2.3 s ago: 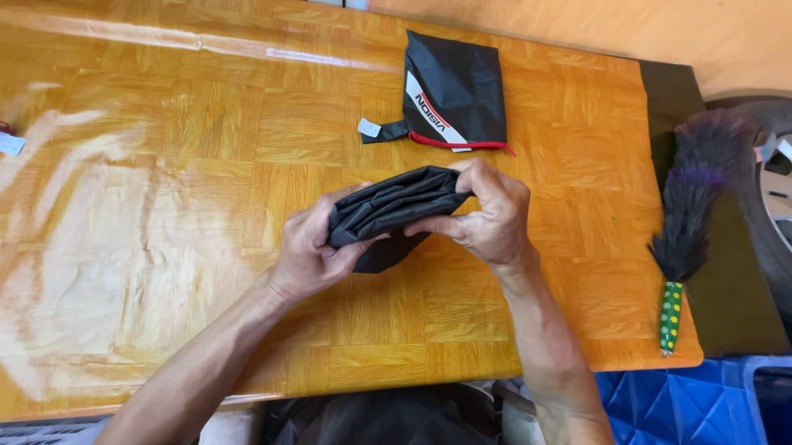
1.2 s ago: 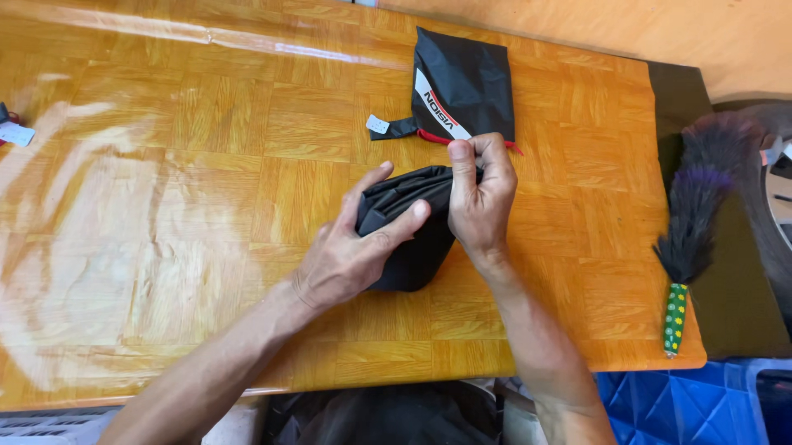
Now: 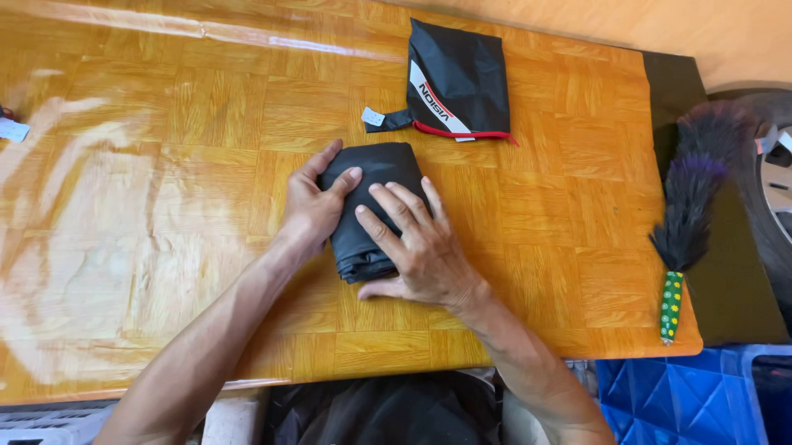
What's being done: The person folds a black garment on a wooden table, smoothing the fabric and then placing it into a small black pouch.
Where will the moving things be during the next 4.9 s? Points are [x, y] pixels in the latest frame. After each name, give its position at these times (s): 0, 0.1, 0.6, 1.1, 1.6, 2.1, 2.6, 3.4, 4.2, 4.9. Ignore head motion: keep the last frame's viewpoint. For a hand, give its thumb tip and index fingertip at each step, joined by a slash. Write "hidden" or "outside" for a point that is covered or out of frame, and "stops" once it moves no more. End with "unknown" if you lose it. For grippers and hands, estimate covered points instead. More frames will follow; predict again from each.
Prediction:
folded black garment: [375, 208] [369, 204] [406, 205] [409, 213] [402, 220] [390, 231] [410, 201] [463, 153] [424, 185] [434, 204]
left hand: [350, 170]/[333, 141] [345, 167]/[329, 140] [399, 223]/[372, 153] [409, 211]/[393, 166] [393, 199]/[376, 164] [408, 217]/[398, 185] [381, 165]/[367, 121] [476, 148]/[466, 125] [416, 117]/[394, 114] [485, 216]/[442, 127]
right hand: [356, 303]/[354, 210] [364, 250]/[348, 214] [417, 206]/[428, 177] [425, 192]/[448, 161] [426, 187]/[448, 187] [399, 248]/[425, 169] [397, 203]/[434, 152] [509, 120]/[489, 126] [451, 110]/[453, 149] [442, 136]/[438, 152]

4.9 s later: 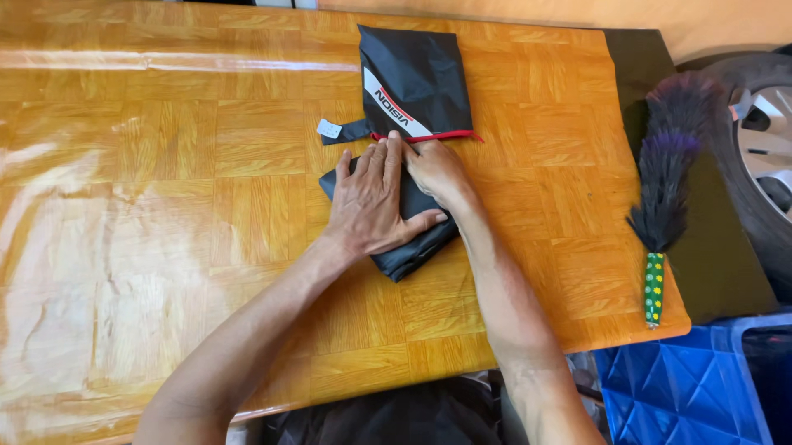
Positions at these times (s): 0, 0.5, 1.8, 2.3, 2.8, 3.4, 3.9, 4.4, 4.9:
folded black garment: [398, 210] [396, 212] [407, 210] [409, 213] [407, 211] [415, 210] [433, 197] [439, 198] [457, 187]
black pouch with red zipper: [415, 84] [415, 84] [415, 84] [415, 84] [426, 82] [382, 83] [394, 95] [405, 94] [427, 83]
left hand: [448, 218]/[394, 131] [447, 230]/[395, 130] [446, 226]/[406, 127] [443, 236]/[409, 123] [402, 121]/[410, 112] [369, 127]/[366, 132] [380, 132]/[385, 132] [378, 138]/[390, 109] [439, 155]/[449, 118]
right hand: [399, 139]/[400, 155] [401, 133]/[406, 164] [410, 139]/[415, 154] [394, 191]/[406, 167] [418, 197]/[409, 174] [424, 198]/[423, 164] [444, 193]/[449, 137] [453, 194]/[457, 136] [441, 180]/[470, 121]

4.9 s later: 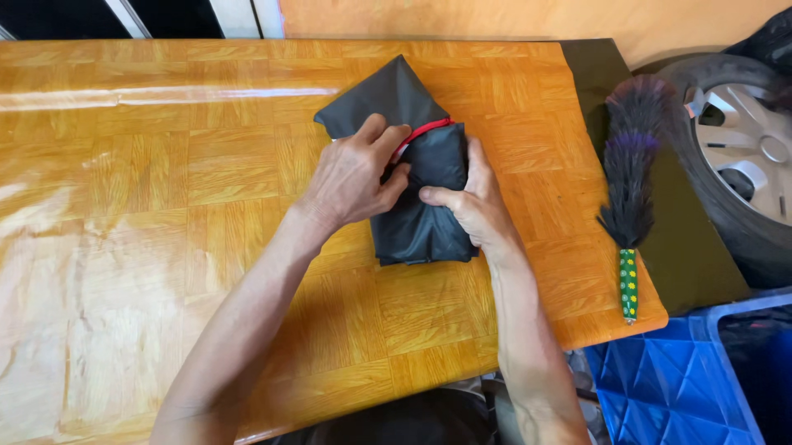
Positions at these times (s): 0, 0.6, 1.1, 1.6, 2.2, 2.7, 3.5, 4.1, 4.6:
folded black garment: [423, 200] [412, 203] [396, 213] [409, 238] [398, 189] [399, 202] hidden hidden hidden
black pouch with red zipper: [381, 105] [365, 101] [348, 102] [361, 106] [396, 72] [411, 89] [414, 153] [394, 141] [386, 123]
left hand: [402, 172]/[408, 136] [400, 133]/[402, 130] [388, 129]/[396, 131] [419, 156]/[417, 155] [388, 155]/[363, 112] [390, 185]/[386, 138] [405, 209]/[397, 132] [390, 180]/[373, 143] [383, 146]/[330, 88]
right hand: [406, 195]/[430, 138] [405, 194]/[438, 134] [392, 198]/[400, 144] [406, 199]/[425, 154] [412, 169]/[446, 128] [433, 173]/[445, 140] [427, 190]/[452, 136] [400, 159]/[419, 130] [420, 149]/[452, 115]

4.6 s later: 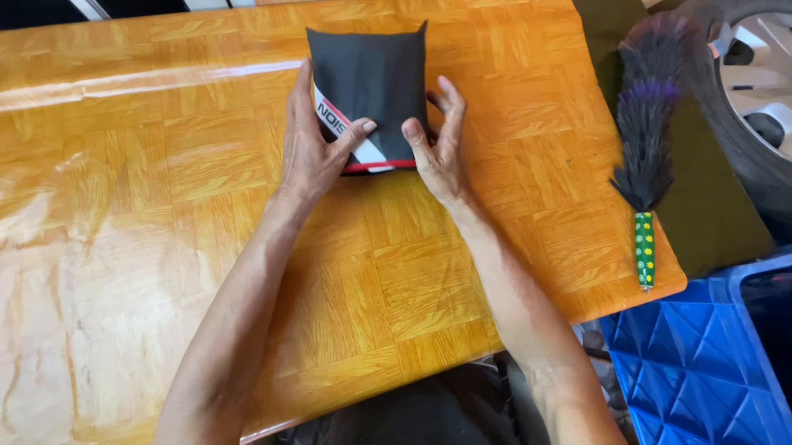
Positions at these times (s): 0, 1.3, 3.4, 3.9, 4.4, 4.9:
black pouch with red zipper: [369, 99] [376, 92] [366, 109] [362, 100] [364, 97] [395, 91]
left hand: [370, 124]/[304, 63] [371, 144]/[373, 142] [378, 161]/[382, 164] [380, 153]/[380, 159] [383, 154]/[379, 162] [415, 167]/[365, 134]
right hand: [411, 125]/[444, 81] [388, 145]/[386, 136] outside [400, 165]/[401, 149] [399, 148]/[398, 154] [434, 130]/[467, 80]

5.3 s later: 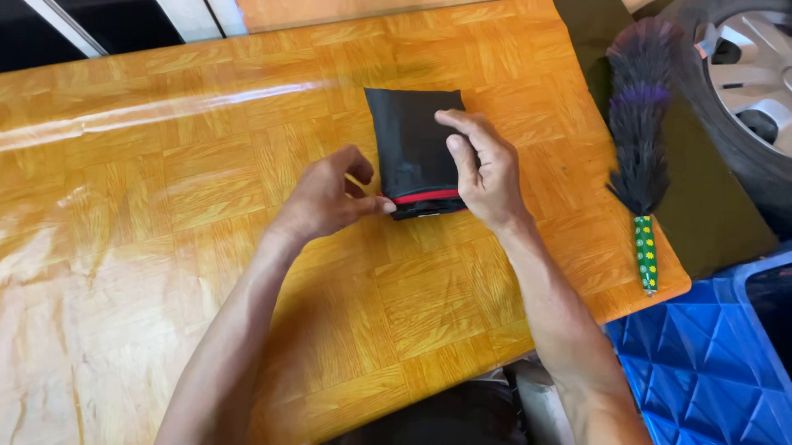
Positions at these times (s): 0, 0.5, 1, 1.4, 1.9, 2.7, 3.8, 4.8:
folded black garment: [427, 209] [414, 186] [413, 190] [417, 197] [406, 198] [421, 196] [394, 180] hidden
black pouch with red zipper: [418, 148] [418, 124] [411, 127] [408, 136] [401, 140] [400, 139] [388, 187] [339, 211]
left hand: [389, 211]/[369, 177] [384, 180]/[384, 179] [378, 188]/[380, 182] [370, 196]/[374, 190] [416, 127]/[399, 85] [402, 175]/[377, 130] [342, 154]/[327, 131] [319, 178]/[310, 137]
right hand: [451, 136]/[437, 116] [408, 182]/[404, 146] [394, 208]/[401, 147] [418, 128]/[416, 95] [394, 132]/[398, 89] [397, 146]/[411, 101] [397, 223]/[410, 140] [295, 185]/[283, 168]

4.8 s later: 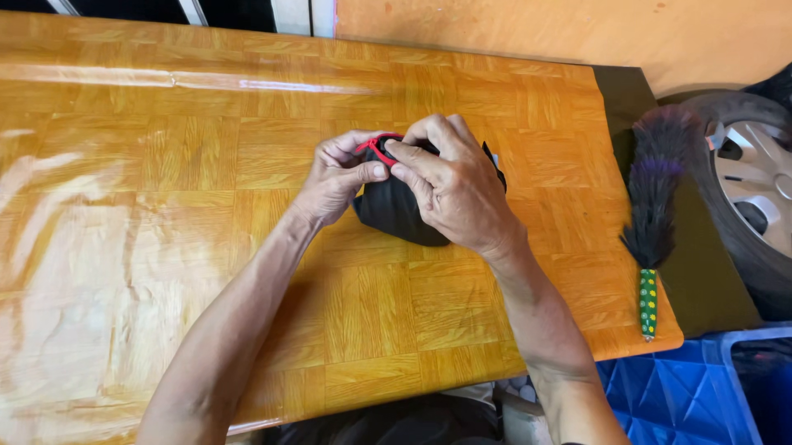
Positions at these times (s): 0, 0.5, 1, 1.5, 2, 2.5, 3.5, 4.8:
folded black garment: hidden hidden hidden hidden hidden hidden [463, 175] [428, 157]
black pouch with red zipper: [408, 198] [407, 198] [408, 200] [405, 199] [406, 198] [408, 199] [426, 198] [415, 199]
left hand: [390, 168]/[390, 133] [386, 163]/[388, 136] [390, 156]/[392, 128] [390, 149]/[393, 132] [397, 143]/[398, 130] [394, 140]/[396, 132] [395, 154]/[395, 149] [396, 151]/[402, 142]
right hand: [392, 163]/[384, 147] [397, 151]/[390, 153] [394, 156]/[389, 153] [397, 146]/[392, 149] [399, 148]/[399, 147] [396, 148]/[394, 129] [381, 138]/[383, 143] [409, 193]/[422, 159]

